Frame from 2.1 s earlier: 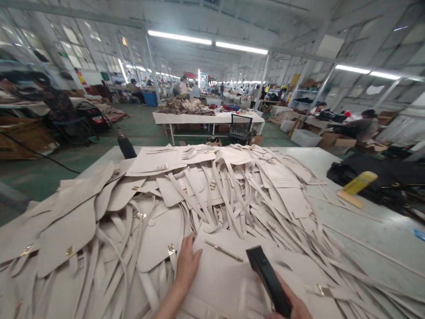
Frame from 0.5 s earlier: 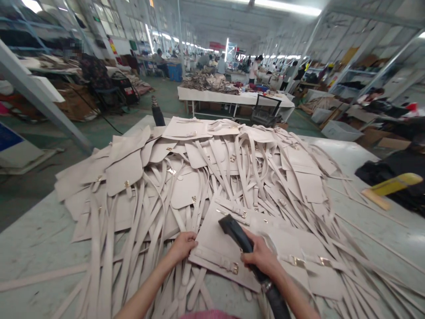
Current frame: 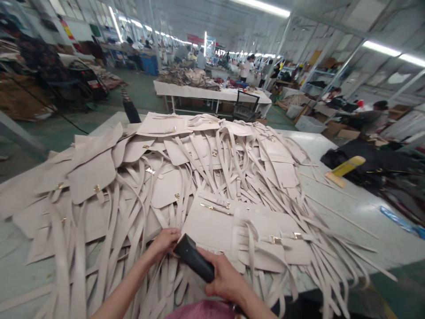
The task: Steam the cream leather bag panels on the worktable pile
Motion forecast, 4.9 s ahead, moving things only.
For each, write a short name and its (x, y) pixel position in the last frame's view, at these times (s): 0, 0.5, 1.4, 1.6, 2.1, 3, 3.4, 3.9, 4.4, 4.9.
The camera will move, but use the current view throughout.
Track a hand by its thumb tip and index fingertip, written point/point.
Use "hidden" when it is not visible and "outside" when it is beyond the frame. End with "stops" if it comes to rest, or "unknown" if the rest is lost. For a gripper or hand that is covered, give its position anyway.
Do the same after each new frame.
black handheld nozzle with hose: (197, 261) (223, 241) (256, 216) (247, 223) (229, 212) (338, 248) (272, 268) (279, 246) (242, 227) (246, 197)
cream leather bag panel with zipper: (226, 232) (226, 233) (216, 240) (216, 240) (212, 245) (230, 210) (222, 218) (220, 219) (218, 220) (214, 231)
left hand: (183, 236)/(180, 241) (191, 241)/(192, 233) (178, 244)/(174, 231) (202, 216)/(205, 205) (207, 217)/(207, 204) (226, 238)/(238, 235) (212, 249)/(223, 242) (209, 251)/(222, 242) (209, 255)/(223, 245) (210, 265)/(223, 254)

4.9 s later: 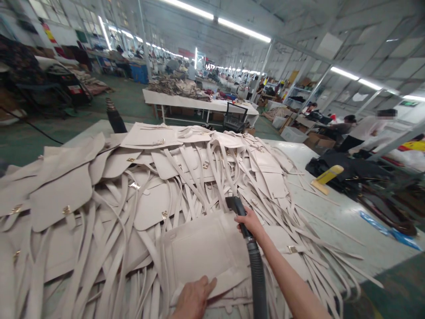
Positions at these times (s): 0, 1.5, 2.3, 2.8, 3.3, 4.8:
black handheld nozzle with hose: (240, 213) (245, 223) (253, 228) (277, 252) (286, 250) (247, 235)
cream leather bag panel with zipper: (206, 253) (215, 265) (229, 274) (244, 264) hidden (238, 268)
left hand: (202, 296)/(217, 281) outside/(224, 305) (227, 269)/(227, 263) (238, 225)/(234, 224) unknown
right hand: (236, 220)/(235, 210) (244, 236)/(242, 218) (253, 240)/(250, 225) (284, 272)/(275, 245) (294, 271)/(285, 244) (254, 251)/(245, 227)

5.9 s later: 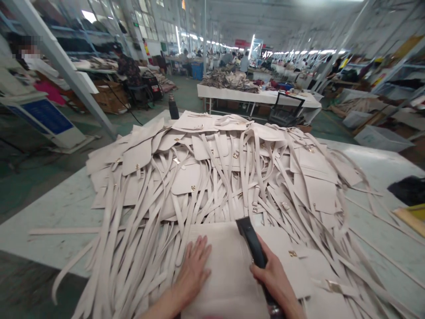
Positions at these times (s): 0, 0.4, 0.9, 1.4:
black handheld nozzle with hose: (253, 243) (207, 259) (206, 239) (217, 247)
left hand: (208, 271)/(216, 247) (224, 281)/(229, 260) (228, 287)/(235, 275) (248, 299)/(255, 283)
right hand: (255, 266)/(254, 235) (216, 287)/(210, 249) (209, 265)/(212, 232) (224, 273)/(221, 239)

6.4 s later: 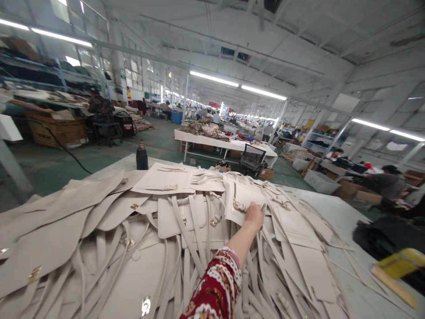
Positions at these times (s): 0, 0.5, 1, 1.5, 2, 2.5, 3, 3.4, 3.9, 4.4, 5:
black handheld nozzle with hose: hidden hidden (267, 276) (255, 221) (276, 241) (293, 249) outside outside outside hidden outside
left hand: (259, 209)/(262, 211) (274, 273)/(275, 264) (233, 217)/(231, 214) (229, 220)/(229, 215) (230, 221)/(232, 221) (264, 228)/(268, 228) (265, 260)/(261, 251) outside outside outside outside

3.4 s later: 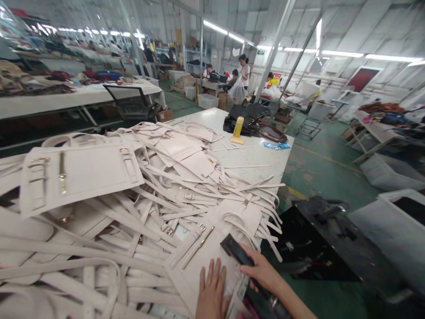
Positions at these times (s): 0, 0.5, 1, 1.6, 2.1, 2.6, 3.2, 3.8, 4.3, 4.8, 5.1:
black handheld nozzle with hose: (238, 253) (231, 244) (271, 270) (219, 217) (170, 281) (238, 275) outside (225, 296) (248, 261) (258, 255) (281, 251)
cream leather bag panel with zipper: (209, 257) (209, 257) (209, 257) (209, 257) (217, 257) (208, 248) (210, 247) (212, 242) (209, 245) (215, 258) (208, 238)
left hand: (220, 293)/(228, 269) (229, 290)/(235, 270) (229, 291)/(238, 273) (226, 306)/(232, 280) (228, 305)/(231, 282) (202, 267)/(210, 253) (197, 262)/(206, 247) (195, 256)/(206, 243) (201, 222)/(196, 211) (210, 217)/(211, 216) (205, 249)/(218, 232)
right hand: (243, 267)/(238, 243) (231, 255)/(231, 232) (279, 290)/(267, 258) (215, 220)/(214, 210) (169, 299)/(163, 275) (248, 298)/(238, 262) outside/(205, 309) (235, 318)/(220, 290) (256, 280)/(249, 253) (265, 271)/(257, 248) (287, 265)/(284, 245)

